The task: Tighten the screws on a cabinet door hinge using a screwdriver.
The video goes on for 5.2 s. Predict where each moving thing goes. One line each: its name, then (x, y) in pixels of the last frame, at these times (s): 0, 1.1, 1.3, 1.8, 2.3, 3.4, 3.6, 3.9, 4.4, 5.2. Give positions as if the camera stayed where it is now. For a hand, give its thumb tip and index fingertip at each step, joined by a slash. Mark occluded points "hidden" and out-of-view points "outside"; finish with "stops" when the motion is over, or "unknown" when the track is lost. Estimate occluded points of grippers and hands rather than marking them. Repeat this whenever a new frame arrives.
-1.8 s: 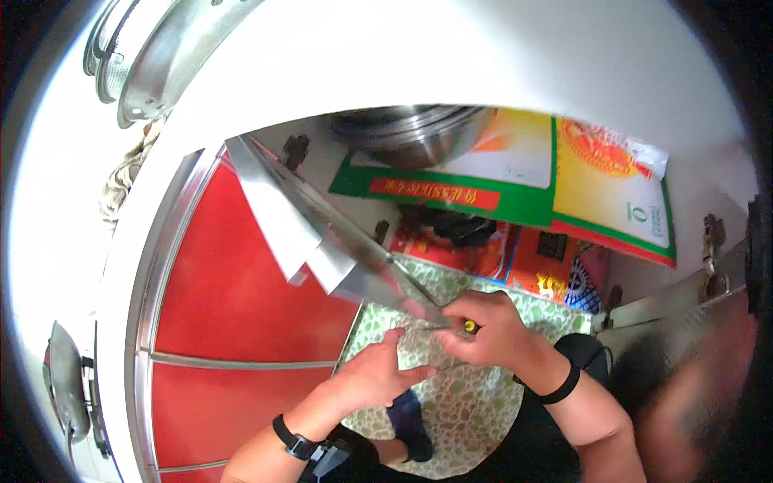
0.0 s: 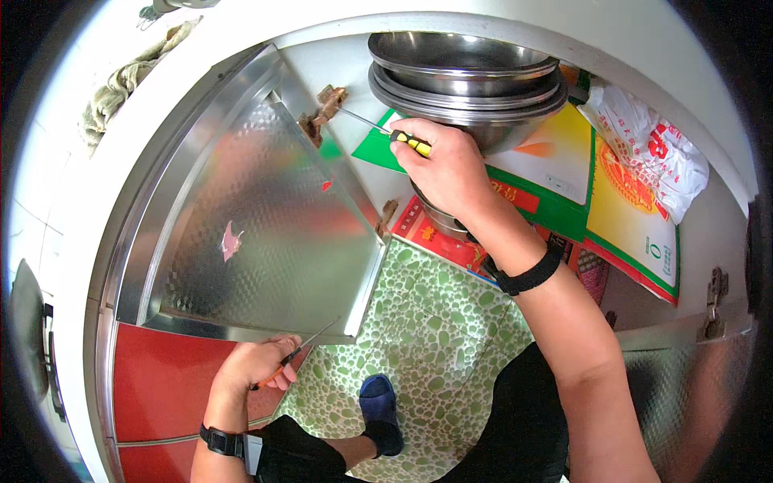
red cabinet door with metal back: (248, 217) (261, 215) (257, 218) (252, 219) (250, 217) (252, 218) (250, 219) (252, 218) (254, 220) (346, 225)
yellow and black screwdriver: (396, 136) (478, 117) (479, 120) (398, 117) (401, 120) (394, 115) (396, 115) (395, 118) (400, 115) (486, 199)
orange and black flathead screwdriver: (287, 359) (288, 360) (288, 358) (288, 358) (288, 357) (290, 357) (288, 357) (294, 359) (303, 363) (442, 342)
stack of steel bowls: (467, 94) (493, 82) stops
left hand: (291, 340)/(297, 344) (291, 341)/(298, 356) (292, 339)/(297, 355) (293, 341)/(298, 353) (291, 339)/(295, 351) (295, 339)/(298, 356) (295, 339)/(296, 356) (300, 340)/(302, 357) (311, 350)/(312, 355) (432, 345)/(414, 337)
right hand: (398, 144)/(397, 131) (474, 126)/(476, 108) (480, 129)/(481, 113) (403, 124)/(402, 113) (403, 129)/(402, 118) (395, 118)/(400, 128) (397, 125)/(402, 120) (408, 129)/(400, 117) (408, 119)/(403, 111) (468, 210)/(473, 196)

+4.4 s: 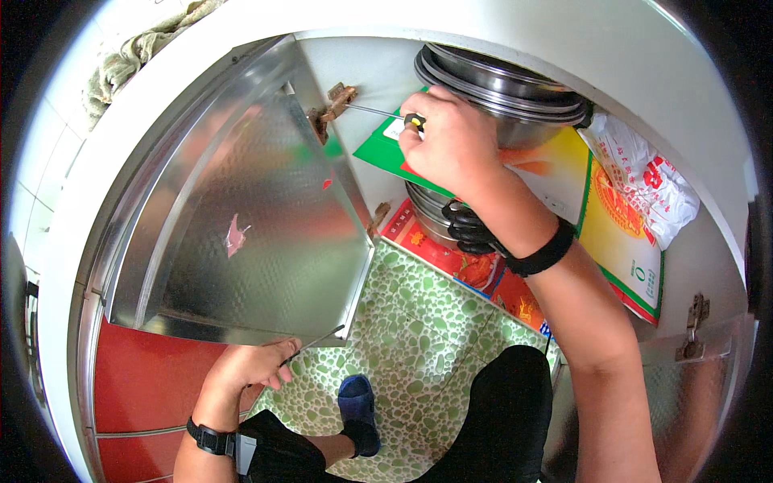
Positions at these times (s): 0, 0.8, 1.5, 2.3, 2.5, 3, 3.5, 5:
red cabinet door with metal back: (248, 211) (342, 224) (437, 175) (444, 180) (432, 174) (429, 169) (429, 170) (252, 216)
yellow and black screwdriver: (408, 120) (486, 211) (559, 248) (541, 243) (533, 241) (545, 242) (546, 250) (410, 132)
orange and black flathead screwdriver: (287, 360) (429, 347) (477, 350) (471, 363) (463, 366) (457, 373) (448, 369) (301, 353)
left hand: (297, 347)/(296, 352) (420, 349)/(401, 341) (478, 348)/(454, 331) (468, 360)/(444, 342) (461, 364)/(438, 344) (457, 370)/(434, 349) (449, 369)/(422, 348) (302, 347)/(301, 354)
right hand: (416, 125)/(412, 116) (467, 220)/(472, 207) (529, 239)/(531, 213) (507, 238)/(517, 215) (505, 234)/(513, 215) (508, 234)/(516, 220) (504, 245)/(514, 232) (416, 148)/(415, 129)

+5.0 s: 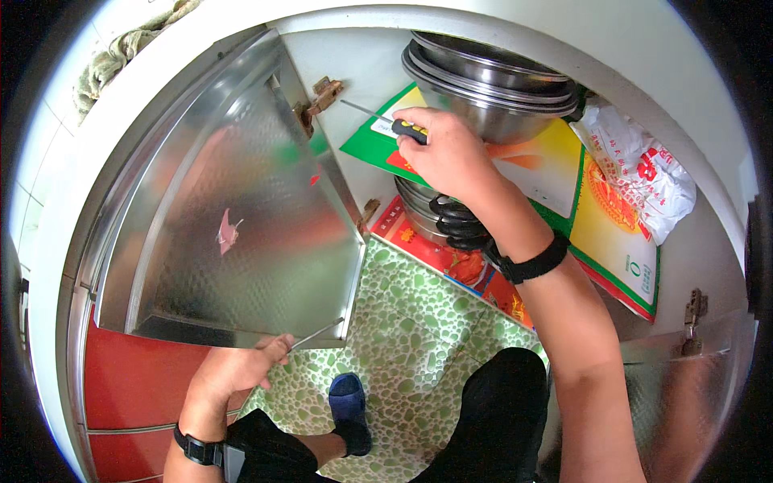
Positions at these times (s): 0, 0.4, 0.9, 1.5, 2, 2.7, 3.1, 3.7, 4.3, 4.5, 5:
red cabinet door with metal back: (239, 211) (237, 209) (237, 209) (237, 209) (236, 212) (235, 213) (226, 208) (247, 240) (265, 240) (257, 245) (258, 254)
yellow and black screwdriver: (396, 126) (397, 118) (395, 117) (394, 100) (395, 109) (382, 97) (397, 137) (400, 234) (424, 231) (431, 235) (444, 240)
orange and black flathead screwdriver: (287, 350) (287, 349) (288, 349) (291, 351) (288, 352) (288, 354) (283, 355) (271, 352) stops
left hand: (288, 344)/(288, 351) (286, 335)/(286, 358) (288, 337)/(285, 359) (290, 337)/(288, 358) (289, 337)/(285, 362) (284, 347)/(282, 356) (277, 346)/(279, 355) (268, 341)/(268, 345) (266, 340)/(264, 349) (263, 340)/(263, 348) (263, 334)/(265, 345)
right hand: (403, 141)/(401, 123) (401, 132)/(399, 114) (398, 128)/(398, 116) (401, 110)/(398, 103) (384, 107)/(381, 111) (398, 112)/(399, 104) (397, 153)/(396, 135) (400, 241)/(401, 234) (413, 237)/(416, 224) (423, 242)/(426, 228) (435, 245)/(437, 230)

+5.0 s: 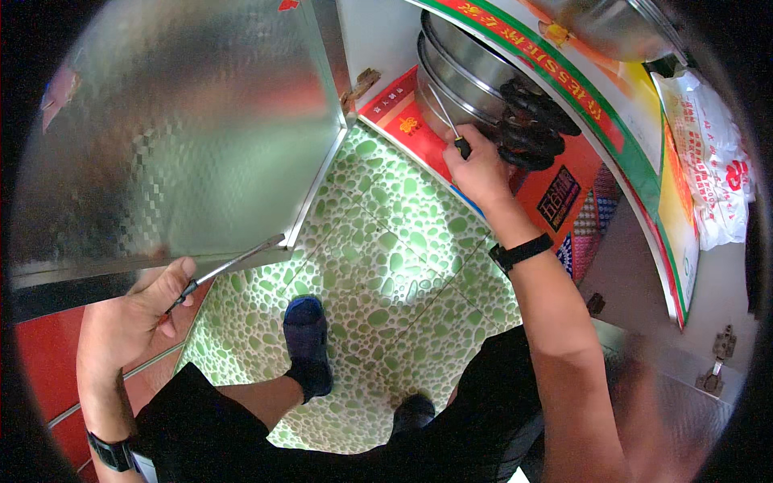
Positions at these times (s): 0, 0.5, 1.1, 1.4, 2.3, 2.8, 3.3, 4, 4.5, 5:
red cabinet door with metal back: (181, 133) (191, 120) (190, 113) (187, 115) (186, 116) (169, 111) (192, 113) outside (486, 1) (519, 3)
yellow and black screwdriver: (460, 141) (415, 118) (414, 117) (410, 117) (404, 110) (405, 120) (414, 190) (589, 259) (633, 177) (637, 176)
orange and black flathead screwdriver: (190, 287) (167, 282) (169, 281) (169, 282) (163, 281) (179, 283) (339, 308) (425, 297) (461, 293) (453, 304)
left hand: (182, 265)/(190, 278) (162, 258)/(167, 266) (162, 254)/(168, 265) (163, 255)/(168, 268) (155, 254)/(155, 260) (172, 259)/(176, 276) (317, 319)/(300, 279) (441, 286)/(410, 244) (484, 277)/(457, 246) (478, 288)/(455, 253)
right hand: (447, 145)/(452, 127) (409, 123)/(414, 115) (407, 119)/(409, 108) (405, 121)/(409, 110) (413, 130)/(408, 113) (411, 141)/(416, 124) (386, 192)/(378, 192) (503, 305)/(535, 219) (604, 139)/(602, 121) (606, 137)/(611, 124)

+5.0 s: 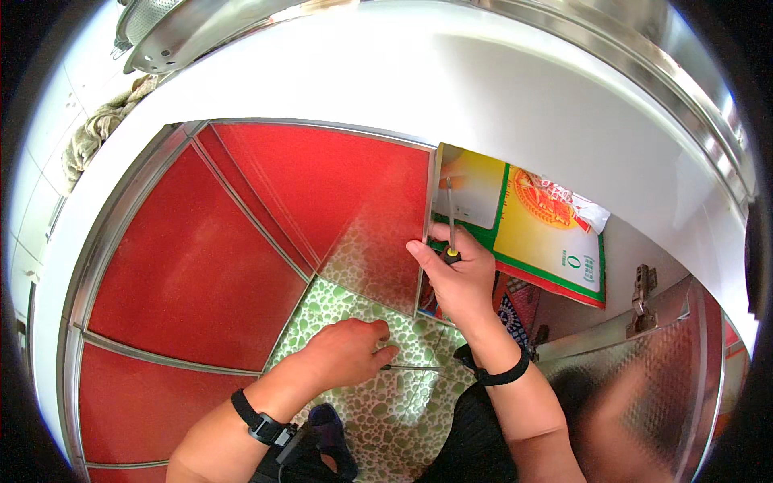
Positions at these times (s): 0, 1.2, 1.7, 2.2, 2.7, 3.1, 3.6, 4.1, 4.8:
red cabinet door with metal back: (344, 205) (320, 205) (325, 206) (342, 204) (343, 217) (333, 219) (307, 193) (338, 197) (346, 199)
yellow and black screwdriver: (452, 246) (453, 248) (447, 243) (450, 242) (450, 238) (452, 242) (461, 243) (457, 244) (469, 254)
orange and black flathead screwdriver: (386, 366) (374, 372) (358, 377) (360, 378) (343, 387) (342, 380) (429, 310) (420, 295) (409, 309)
left hand: (394, 351)/(382, 338) (380, 355)/(369, 343) (366, 362)/(356, 350) (365, 363)/(356, 351) (352, 373)/(343, 358) (346, 363)/(340, 356) (425, 303)/(389, 286) (424, 287)/(394, 286) (412, 288)/(387, 281)
right hand: (412, 243)/(424, 229) (416, 245)/(424, 226) (412, 239)/(420, 222) (412, 237)/(419, 219) (412, 238)/(420, 217) (415, 238)/(423, 217) (424, 241)/(435, 229) (418, 242)/(431, 229) (434, 247)/(437, 239)

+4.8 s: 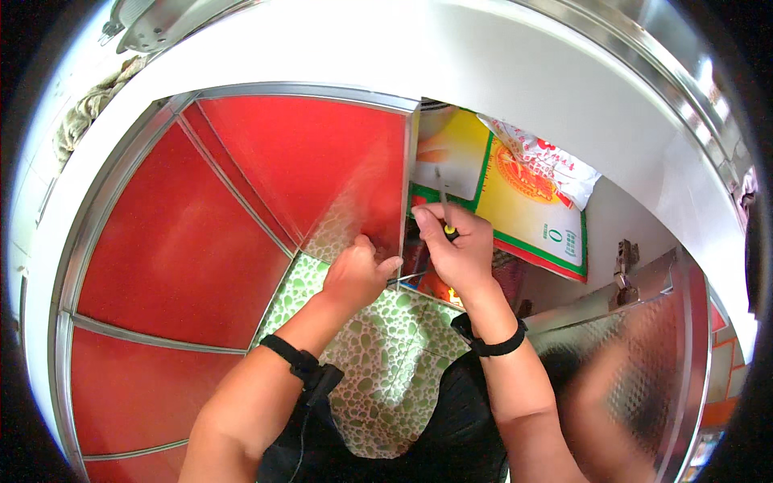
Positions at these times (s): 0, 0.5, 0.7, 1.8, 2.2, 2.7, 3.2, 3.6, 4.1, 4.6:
red cabinet door with metal back: (326, 169) (324, 168) (324, 168) (324, 168) (324, 168) (324, 168) (320, 176) (299, 191) (214, 236) (193, 235)
yellow and black screwdriver: (448, 225) (341, 297) (311, 294) (330, 309) (350, 304) (340, 287) (375, 263) (335, 307) (245, 354) (201, 359)
orange and black flathead screwdriver: (391, 281) (339, 354) (326, 339) (338, 347) (358, 342) (352, 326) (394, 288) (353, 330) (274, 370) (230, 375)
left hand: (394, 260)/(369, 254) (364, 350)/(356, 338) (346, 326)/(346, 309) (347, 319)/(340, 322) (362, 316)/(354, 316) (360, 299)/(350, 302) (403, 259)/(368, 263) (364, 309)/(315, 292) (273, 340)/(260, 334) (228, 349)/(222, 347)
right hand: (413, 217)/(417, 209) (344, 303)/(339, 297) (313, 302)/(312, 303) (414, 218)/(406, 222) (413, 209)/(404, 201) (416, 212)/(406, 204) (402, 230)/(400, 227) (368, 293)/(364, 295) (298, 342)/(301, 341) (298, 330)/(296, 311)

